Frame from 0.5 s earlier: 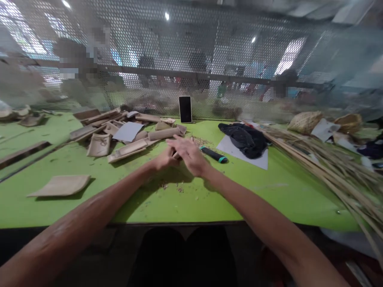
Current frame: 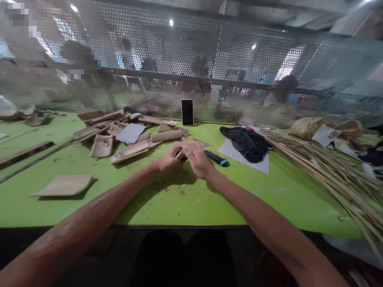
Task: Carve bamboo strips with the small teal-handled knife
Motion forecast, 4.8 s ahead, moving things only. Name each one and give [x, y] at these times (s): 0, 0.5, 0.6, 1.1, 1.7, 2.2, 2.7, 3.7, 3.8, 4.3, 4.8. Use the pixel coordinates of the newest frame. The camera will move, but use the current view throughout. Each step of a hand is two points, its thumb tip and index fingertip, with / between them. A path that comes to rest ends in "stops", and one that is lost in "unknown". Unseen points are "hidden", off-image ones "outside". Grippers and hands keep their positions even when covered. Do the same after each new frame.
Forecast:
brown curved bamboo piece: [180, 155] [178, 158] [177, 157] [180, 153] [180, 150] [173, 144] [170, 145] [181, 158] stops
small gray sandpaper scrap: hidden hidden hidden [201, 144] [199, 146] [206, 150] [205, 151] [193, 147] stops
left hand: [183, 162]/[187, 156] [182, 164]/[188, 157] [181, 164]/[187, 157] [184, 160]/[188, 148] [183, 149]/[189, 142] [181, 141]/[183, 141] [177, 138]/[178, 143] [188, 151]/[190, 148] stops
right hand: [181, 145]/[170, 143] [179, 147]/[167, 147] [181, 146]/[170, 148] [197, 139]/[193, 148] [201, 136]/[197, 143] [206, 138]/[196, 143] [201, 137]/[196, 144] [187, 148]/[183, 132] [187, 148]/[182, 133] [187, 147]/[180, 138] [186, 148]/[180, 140]

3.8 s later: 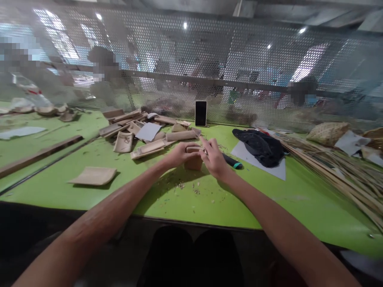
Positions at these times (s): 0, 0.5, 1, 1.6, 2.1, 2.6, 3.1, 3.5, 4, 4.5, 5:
small gray sandpaper scrap: [205, 151] [205, 151] [206, 150] hidden hidden hidden hidden hidden hidden hidden [212, 146]
right hand: [202, 150]/[198, 135] [202, 149]/[195, 140] [201, 150]/[195, 142] [201, 149]/[193, 141] [201, 148]/[194, 140] [204, 146]/[198, 140] [200, 147]/[198, 144] [202, 146]/[199, 142] [202, 144]/[196, 138] [203, 144]/[198, 139] [217, 138]/[209, 139]

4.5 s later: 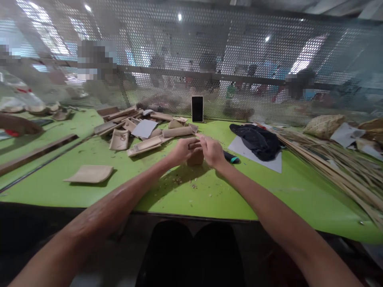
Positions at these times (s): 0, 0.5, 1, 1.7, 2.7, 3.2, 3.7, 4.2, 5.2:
teal-handled knife: [230, 157] [230, 157] [214, 147] [216, 142] [210, 137] [209, 136] [207, 139] [208, 139] [193, 151]
brown curved bamboo piece: [195, 155] [196, 154] [189, 145] [184, 142] [190, 152] [175, 156] [163, 157] stops
pale yellowish curved bamboo piece: [90, 174] [90, 174] [90, 174] [90, 174] [90, 174] [90, 174] [90, 174] [117, 173] [175, 170]
small gray sandpaper scrap: hidden [208, 141] hidden hidden [232, 149] stops
left hand: [204, 150]/[204, 145] [202, 149]/[201, 144] [197, 142]/[198, 144] [183, 126]/[193, 140] [197, 147]/[196, 137] [180, 148]/[176, 141] [115, 169]/[119, 160] unknown
right hand: [199, 139]/[194, 135] [213, 132]/[206, 134] [213, 150]/[213, 147] [216, 139]/[217, 139] [212, 141]/[212, 141] [210, 142]/[210, 141] [207, 143]/[206, 144] [207, 144]/[205, 144] [193, 155]/[197, 163]

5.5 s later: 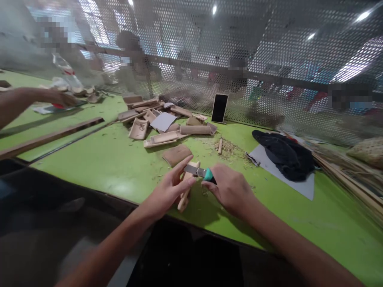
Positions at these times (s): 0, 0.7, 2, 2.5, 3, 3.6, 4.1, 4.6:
teal-handled knife: [208, 175] [207, 178] [212, 169] [207, 175] [224, 160] [246, 150] stops
pale yellowish curved bamboo piece: [190, 181] [190, 191] [184, 192] [189, 195] [190, 196] [202, 160] [213, 137] [206, 138]
right hand: [202, 181]/[208, 180] [202, 185]/[209, 181] [206, 173]/[214, 176] [201, 179]/[210, 177] [219, 158]/[222, 163] [242, 143]/[240, 155] [243, 132]/[243, 146] [244, 133]/[244, 147]

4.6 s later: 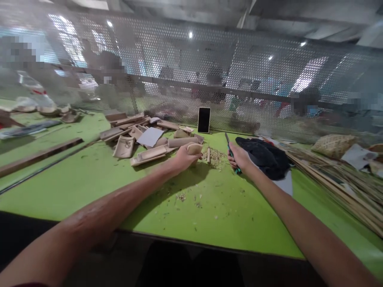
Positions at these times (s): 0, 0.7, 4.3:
pale yellowish curved bamboo piece: [194, 149] [198, 152] [193, 166]
left hand: [204, 154]/[201, 150] [206, 155]/[201, 156] [208, 133]/[208, 134]
right hand: [228, 140]/[229, 153] [228, 141]/[230, 153] [214, 138]/[216, 137]

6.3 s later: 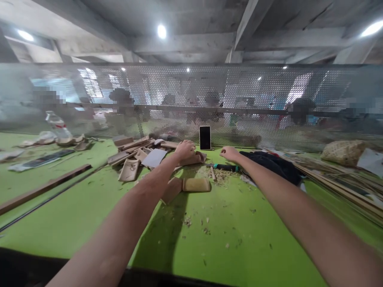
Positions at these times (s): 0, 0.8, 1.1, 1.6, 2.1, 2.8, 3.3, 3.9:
right hand: [220, 155]/[221, 154] [209, 145]/[209, 140] [209, 145]/[209, 141] [208, 146]/[208, 143] [203, 143]/[207, 141] [206, 145]/[207, 142] [205, 146]/[207, 143] [224, 155]/[221, 153]

